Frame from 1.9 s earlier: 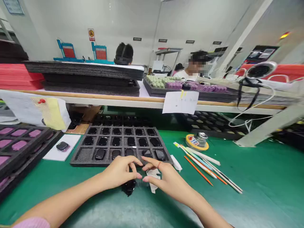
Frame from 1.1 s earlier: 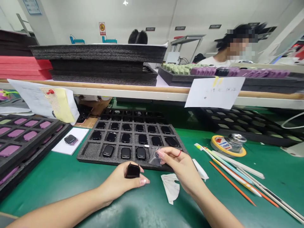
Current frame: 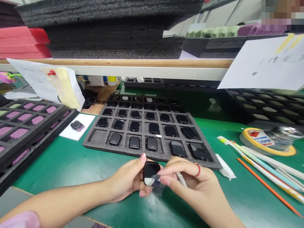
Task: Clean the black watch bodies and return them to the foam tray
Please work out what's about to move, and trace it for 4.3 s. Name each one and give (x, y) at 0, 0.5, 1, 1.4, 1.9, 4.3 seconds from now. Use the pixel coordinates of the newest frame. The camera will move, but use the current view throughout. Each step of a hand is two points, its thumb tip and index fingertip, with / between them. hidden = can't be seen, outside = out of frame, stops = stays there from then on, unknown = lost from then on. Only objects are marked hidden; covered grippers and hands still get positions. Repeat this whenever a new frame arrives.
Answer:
black watch body: (152, 173) (153, 176) (153, 180) (151, 175) (143, 166) (96, 135)
clear protective film: (157, 184) (152, 179) hidden hidden hidden hidden
left hand: (152, 152)/(165, 175) (153, 154)/(159, 178) (155, 160)/(153, 173) (147, 150)/(149, 168) (142, 155)/(143, 159) unknown
right hand: (160, 176)/(160, 177) (161, 171)/(156, 161) (149, 183)/(147, 163) (152, 185)/(152, 160) (151, 180)/(148, 156) (167, 146)/(166, 139)

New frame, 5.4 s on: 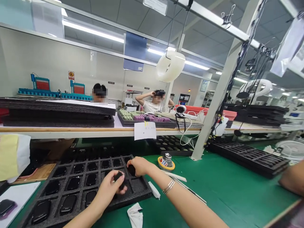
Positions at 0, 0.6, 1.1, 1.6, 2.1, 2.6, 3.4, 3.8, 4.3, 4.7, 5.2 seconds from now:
stack of black watch bodies: (119, 180) (104, 218) (112, 221) (113, 223) (111, 226) outside outside outside outside outside (112, 227)
right hand: (129, 170)/(128, 166) outside/(96, 199) outside/(103, 193) outside/(108, 189) outside/(108, 190) outside/(108, 190) outside/(107, 192) outside/(106, 200) (119, 198)/(105, 199) outside/(108, 189) outside/(112, 187)

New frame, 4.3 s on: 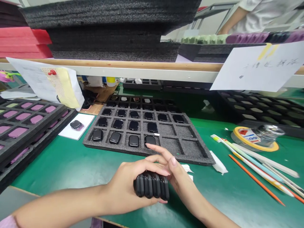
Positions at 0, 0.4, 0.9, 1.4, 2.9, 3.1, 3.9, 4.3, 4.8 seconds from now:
stack of black watch bodies: (152, 186) (158, 182) (158, 181) (161, 181) (149, 173) (148, 170) (149, 172) (146, 169) (146, 170)
orange pointed stick: (257, 180) (257, 180) (257, 180) (257, 180) hidden (245, 163) outside (172, 164) (175, 182)
left hand: (167, 202)/(168, 175) (166, 205)/(168, 160) (176, 212)/(179, 181) (162, 178)/(160, 164) (164, 190)/(154, 164) (164, 183)/(151, 154) (163, 194)/(154, 165) (165, 192)/(151, 165) (162, 193)/(152, 166)
right hand: (169, 155)/(147, 146) (140, 196)/(151, 139) (145, 192)/(161, 141) (145, 187)/(159, 143) (213, 160)/(209, 147) (242, 160)/(252, 169) (271, 112)/(255, 125) (154, 164)/(155, 176) (152, 175)/(153, 184)

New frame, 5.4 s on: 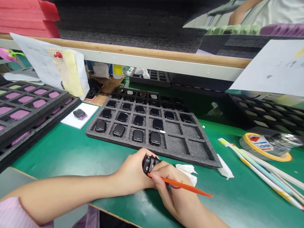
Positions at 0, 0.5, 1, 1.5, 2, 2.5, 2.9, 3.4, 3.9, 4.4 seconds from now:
stack of black watch bodies: (151, 165) (151, 167) (151, 167) (151, 166) (151, 169) (153, 171) (154, 173) (155, 174) (152, 173) (152, 173)
orange pointed stick: (180, 185) (189, 183) (186, 184) (178, 186) (186, 174) (202, 180) (254, 163) (258, 171) (264, 183) (264, 183)
white wrapped cleaning swab: (225, 168) (225, 168) (225, 168) (225, 168) (225, 168) (225, 168) (225, 168) (238, 158) (166, 177) (160, 176)
left hand: (167, 187)/(156, 161) (168, 188)/(156, 163) (168, 189)/(156, 162) (166, 188)/(159, 158) (166, 187)/(158, 164) (167, 190)/(156, 164) (168, 196)/(160, 167) (171, 201)/(160, 167) (168, 197)/(159, 170) (165, 194)/(160, 170)
right hand: (155, 171)/(155, 180) (159, 170)/(159, 180) (156, 172)/(156, 184) (161, 173)/(144, 163) (159, 169)/(159, 177) (179, 168)/(176, 179) (245, 161)/(254, 175) (224, 156)/(223, 150) (166, 176)/(159, 180) (165, 176)/(158, 182)

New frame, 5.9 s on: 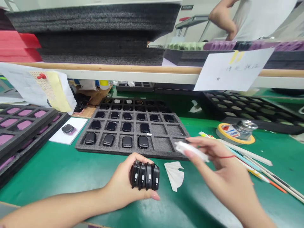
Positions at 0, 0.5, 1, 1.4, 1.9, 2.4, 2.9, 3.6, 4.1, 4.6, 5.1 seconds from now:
stack of black watch bodies: (145, 176) (144, 178) (134, 177) (145, 181) (138, 178) (145, 176) (151, 178) (152, 179) (151, 180) (150, 181) (146, 185)
white wrapped cleaning swab: (191, 151) (211, 153) stops
white wiping cloth: (174, 175) (173, 175) (135, 183) (143, 168) (147, 181) (163, 169) stops
left hand: (162, 201)/(146, 167) (161, 204)/(146, 168) (155, 198)/(145, 175) (159, 201)/(148, 172) (160, 201)/(145, 175) (162, 200)/(149, 166) (148, 176)/(143, 145) (160, 205)/(155, 159) (158, 194)/(159, 171) (157, 185)/(154, 165) (161, 201)/(155, 167)
right hand: (186, 150)/(186, 144) (178, 169)/(173, 167) (137, 182)/(134, 186) (140, 172)/(139, 177) (144, 174)/(144, 177) (158, 184)/(147, 152) (138, 186)/(148, 140) (138, 188)/(149, 141) (139, 188)/(150, 143) (142, 185)/(148, 147) (139, 188)/(146, 149)

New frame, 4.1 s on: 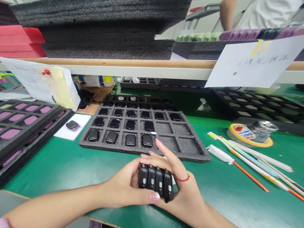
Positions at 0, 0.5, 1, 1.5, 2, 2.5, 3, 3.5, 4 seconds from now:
stack of black watch bodies: (155, 181) (154, 182) (150, 185) (147, 188) (146, 191) (143, 184) (139, 168) (141, 177) (139, 174)
white and yellow toothbrush: (247, 160) (247, 160) (247, 160) (247, 160) (247, 160) (247, 160) (238, 148) (244, 137) (203, 176)
left hand: (162, 196)/(164, 172) (161, 187)/(159, 164) (165, 203)/(159, 167) (162, 208)/(157, 170) (151, 200)/(161, 175) (158, 203)/(154, 174) (150, 170)/(147, 156) (156, 194)/(152, 166) (152, 186)/(149, 153)
right hand: (142, 188)/(156, 142) (145, 185)/(153, 146) (142, 188)/(150, 149) (182, 161)/(165, 136) (175, 154)/(157, 139) (184, 184)/(158, 156) (245, 148)/(240, 149) (235, 150)/(224, 131) (213, 178)/(187, 161)

